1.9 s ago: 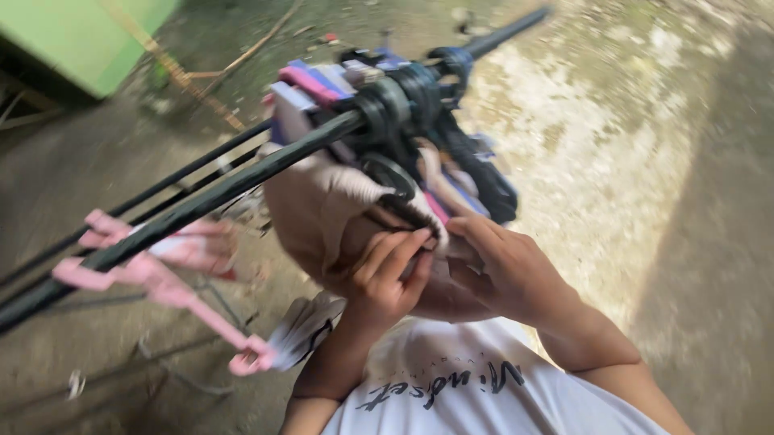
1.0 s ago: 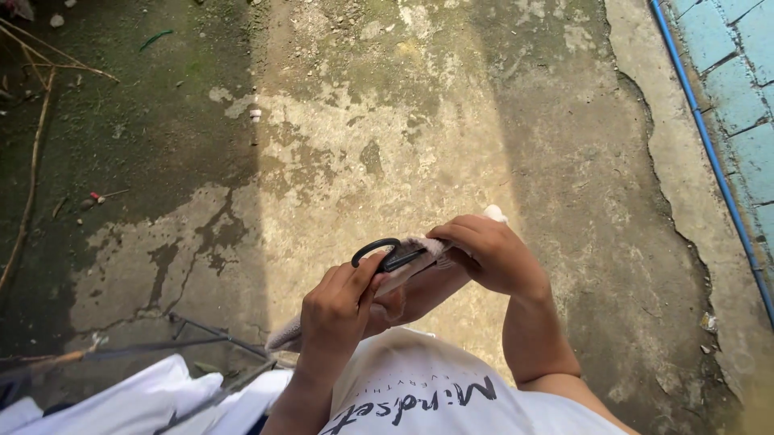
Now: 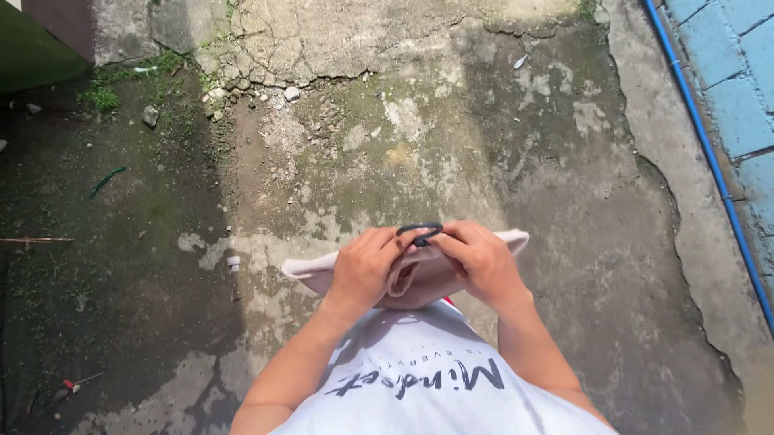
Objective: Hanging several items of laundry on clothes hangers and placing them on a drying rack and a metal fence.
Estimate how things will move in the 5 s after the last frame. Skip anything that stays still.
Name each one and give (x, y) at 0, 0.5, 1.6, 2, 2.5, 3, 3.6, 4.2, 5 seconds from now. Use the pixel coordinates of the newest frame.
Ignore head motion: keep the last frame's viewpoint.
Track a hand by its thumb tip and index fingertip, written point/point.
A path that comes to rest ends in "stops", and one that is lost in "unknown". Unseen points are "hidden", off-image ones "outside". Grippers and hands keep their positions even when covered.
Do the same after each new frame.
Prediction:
pale pink garment on a black hanger: (411, 268) (374, 17) outside outside outside outside outside outside outside
left hand: (412, 253)/(417, 231) outside outside outside outside outside outside outside outside
right hand: (444, 251)/(434, 235) outside outside outside outside outside outside outside outside

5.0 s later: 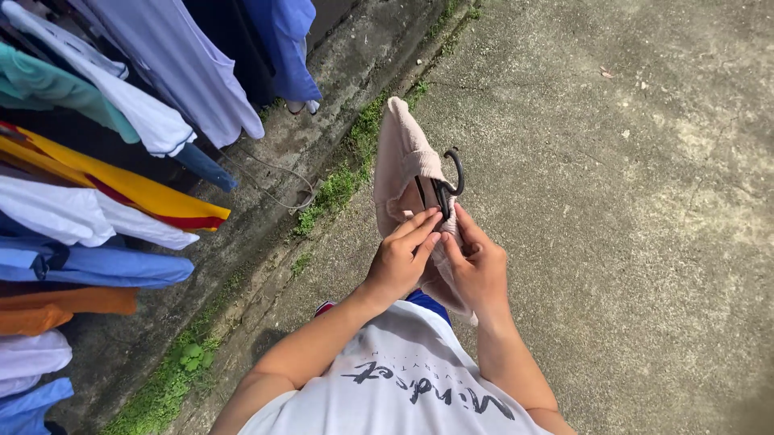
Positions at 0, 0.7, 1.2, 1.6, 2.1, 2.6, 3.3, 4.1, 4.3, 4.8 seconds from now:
pale pink garment on a black hanger: (417, 199) outside outside outside outside outside hidden hidden hidden hidden
left hand: (437, 234)/(440, 211) outside outside outside outside (344, 76)/(318, 93) outside outside outside unknown
right hand: (445, 235)/(456, 202) outside outside outside outside (344, 76)/(325, 81) outside outside outside unknown

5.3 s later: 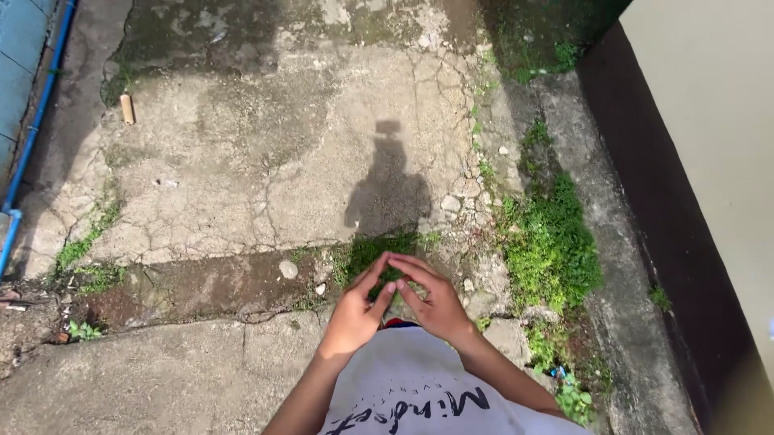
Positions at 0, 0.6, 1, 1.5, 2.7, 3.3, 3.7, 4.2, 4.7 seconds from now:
left hand: (395, 286)/(389, 252) outside outside outside outside outside outside outside outside
right hand: (400, 285)/(392, 260) outside outside outside outside outside outside outside outside

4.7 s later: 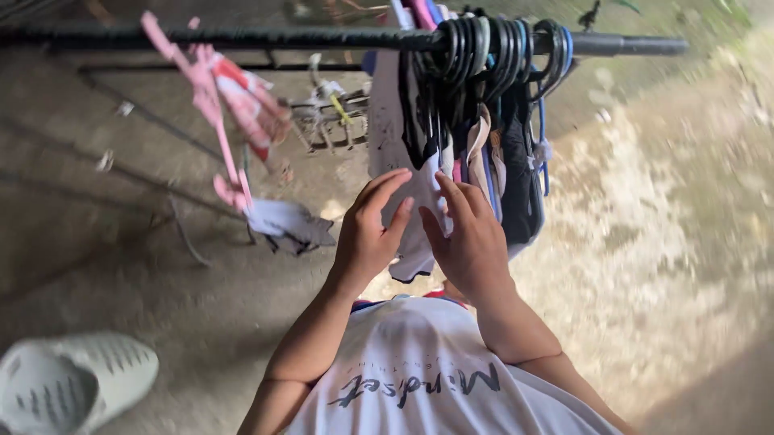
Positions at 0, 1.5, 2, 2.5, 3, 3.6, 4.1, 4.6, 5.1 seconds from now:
white shirt with black trim on a black hanger: (399, 151) (408, 241) (585, 366) outside outside outside outside outside outside
left hand: (408, 201)/(406, 173) (419, 288)/(435, 278) (589, 359)/(600, 351) outside outside outside outside outside outside
right hand: (422, 213)/(436, 173) (471, 304)/(487, 288) (622, 398)/(642, 391) outside outside outside outside outside outside

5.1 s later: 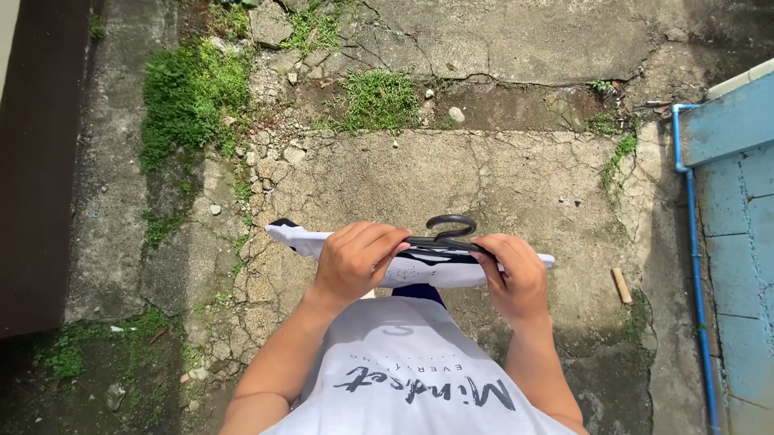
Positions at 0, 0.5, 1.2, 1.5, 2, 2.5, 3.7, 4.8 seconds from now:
white shirt with black trim on a black hanger: (417, 262) (403, 72) outside outside outside outside outside outside
left hand: (406, 247)/(404, 233) outside outside outside outside outside outside outside
right hand: (473, 251)/(478, 241) outside outside outside outside outside outside outside

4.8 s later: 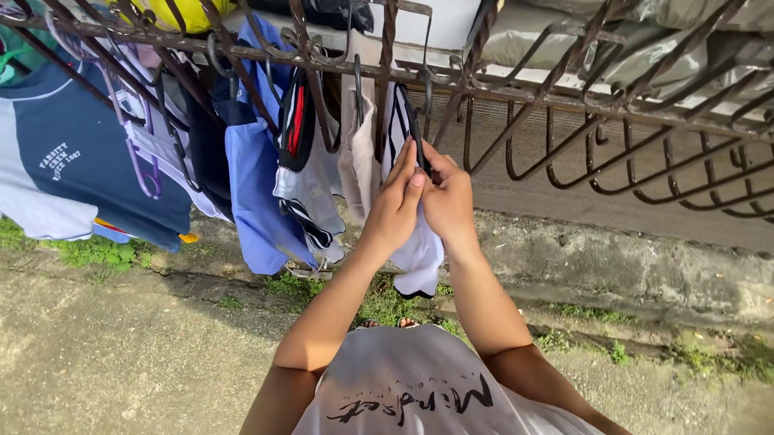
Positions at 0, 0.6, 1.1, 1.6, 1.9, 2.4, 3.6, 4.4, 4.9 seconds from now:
left hand: (419, 174)/(411, 141) (393, 253)/(363, 209) (38, 434)/(3, 410) outside outside outside outside outside outside
right hand: (417, 172)/(419, 139) (381, 243)/(371, 211) (79, 388)/(40, 376) outside outside outside outside outside outside

